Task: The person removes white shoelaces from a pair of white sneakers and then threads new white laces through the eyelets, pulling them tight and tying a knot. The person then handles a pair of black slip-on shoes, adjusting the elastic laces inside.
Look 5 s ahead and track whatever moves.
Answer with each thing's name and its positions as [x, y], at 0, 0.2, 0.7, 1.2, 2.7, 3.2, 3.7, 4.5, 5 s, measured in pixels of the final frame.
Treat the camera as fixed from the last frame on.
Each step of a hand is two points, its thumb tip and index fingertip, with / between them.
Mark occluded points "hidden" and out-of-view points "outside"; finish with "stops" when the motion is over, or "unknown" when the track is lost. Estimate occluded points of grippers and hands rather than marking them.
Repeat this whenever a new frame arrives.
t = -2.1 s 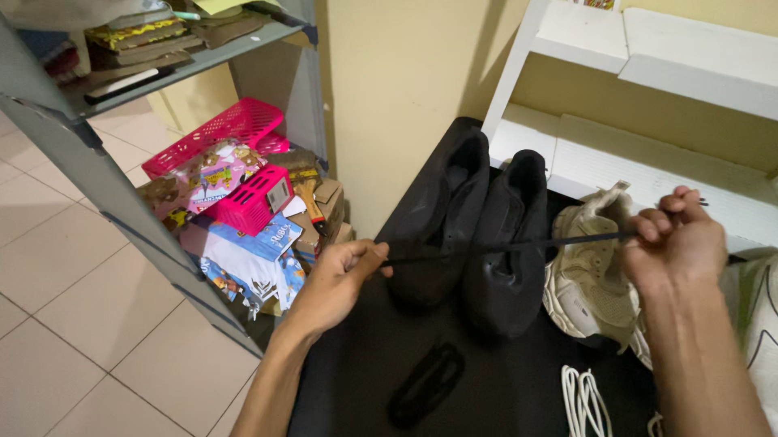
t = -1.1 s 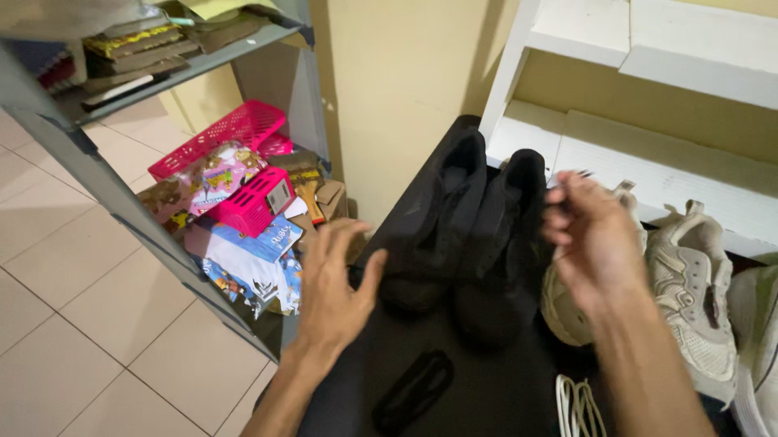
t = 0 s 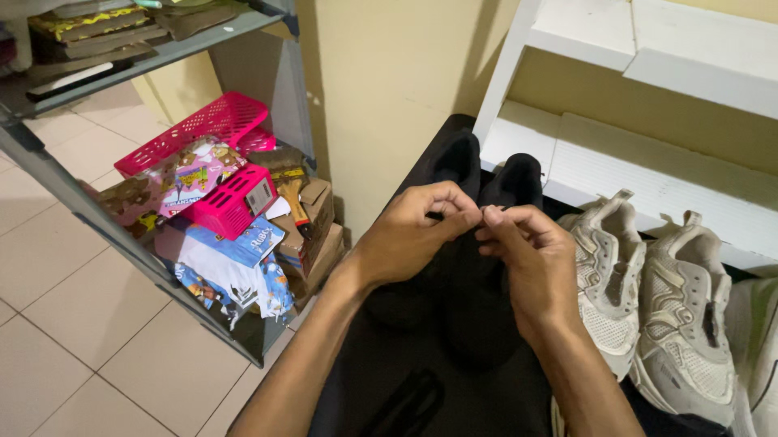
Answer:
black shoelace: [483, 214] [482, 223] [459, 224] [452, 235] [440, 261] stops
left hand: [476, 214]/[474, 222] [473, 224]/[468, 229] [446, 222]/[438, 223] [442, 234]/[431, 236] [424, 258]/[428, 253] [427, 259]/[426, 252] [427, 255]/[430, 248] [425, 261]/[428, 249] [424, 263]/[424, 257]
right hand: [491, 214]/[484, 223] [495, 220]/[488, 227] [491, 231]/[476, 224] [466, 243]/[458, 231] [458, 264]/[459, 258] [451, 274]/[456, 268] [446, 272]/[452, 268] [448, 270]/[451, 252] [442, 273]/[450, 242]

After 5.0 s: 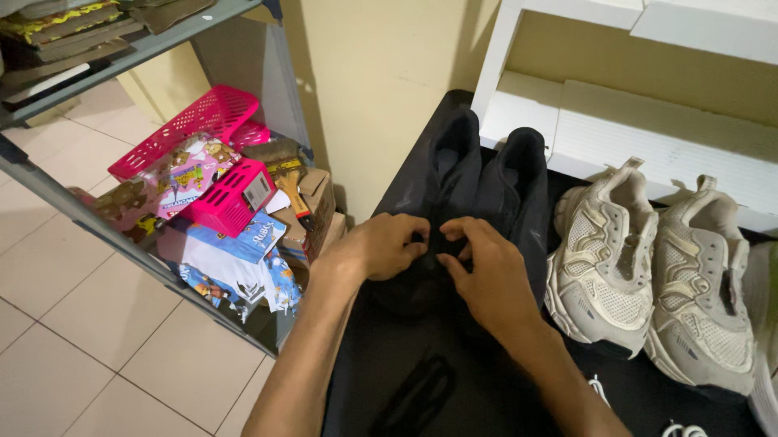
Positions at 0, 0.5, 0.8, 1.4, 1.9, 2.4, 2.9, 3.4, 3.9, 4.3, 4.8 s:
black shoelace: [433, 246] [428, 242] [430, 242] [431, 244] [434, 241] [439, 242] [426, 232] [413, 219] [408, 222] [405, 230] [408, 237]
left hand: [423, 249]/[422, 242] [421, 245]/[416, 248] [423, 244]/[420, 243] [419, 247]/[422, 244] [424, 243]/[425, 242] [429, 244]/[426, 246] [409, 227]/[408, 227] [401, 210]/[404, 208] [391, 205]/[393, 195] [392, 228]/[395, 221] [388, 235]/[398, 225]
right hand: [441, 259]/[447, 225] [460, 259]/[426, 225] [450, 249]/[432, 225] [454, 246]/[429, 215] [458, 240]/[446, 222] [455, 247]/[451, 224] [453, 244]/[448, 224] [423, 233]/[440, 217] [426, 218]/[421, 208] [415, 236]/[422, 219] [434, 239]/[424, 201]

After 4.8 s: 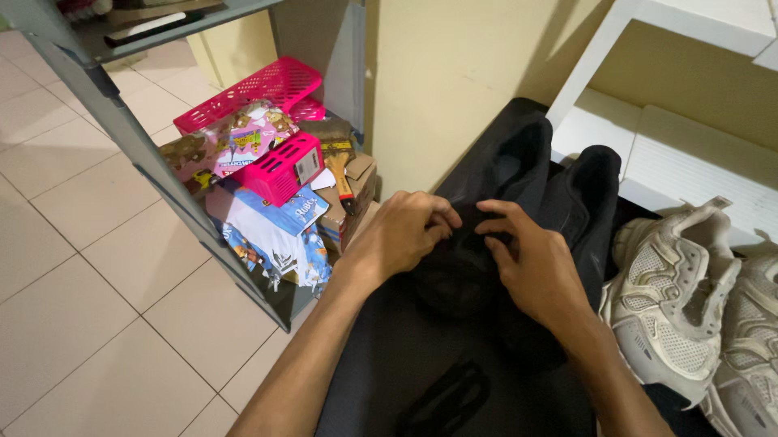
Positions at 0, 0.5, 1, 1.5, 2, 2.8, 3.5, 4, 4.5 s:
black shoelace: [462, 235] [463, 230] [465, 237] [458, 240] [456, 242] [457, 242] [479, 231] [507, 215] [485, 226]
left hand: [442, 230]/[454, 222] [452, 223]/[458, 214] [447, 233]/[456, 218] [448, 237]/[452, 222] [446, 235]/[445, 234] [448, 239]/[448, 223] [459, 259]/[449, 224] [452, 256]/[446, 230] [443, 242]/[447, 223]
right hand: [490, 243]/[485, 202] [484, 245]/[482, 210] [483, 239]/[488, 201] [469, 242]/[487, 207] [467, 242]/[469, 239] [463, 245]/[464, 242] [507, 206]/[498, 219] [555, 196]/[542, 199] [514, 226]/[523, 195]

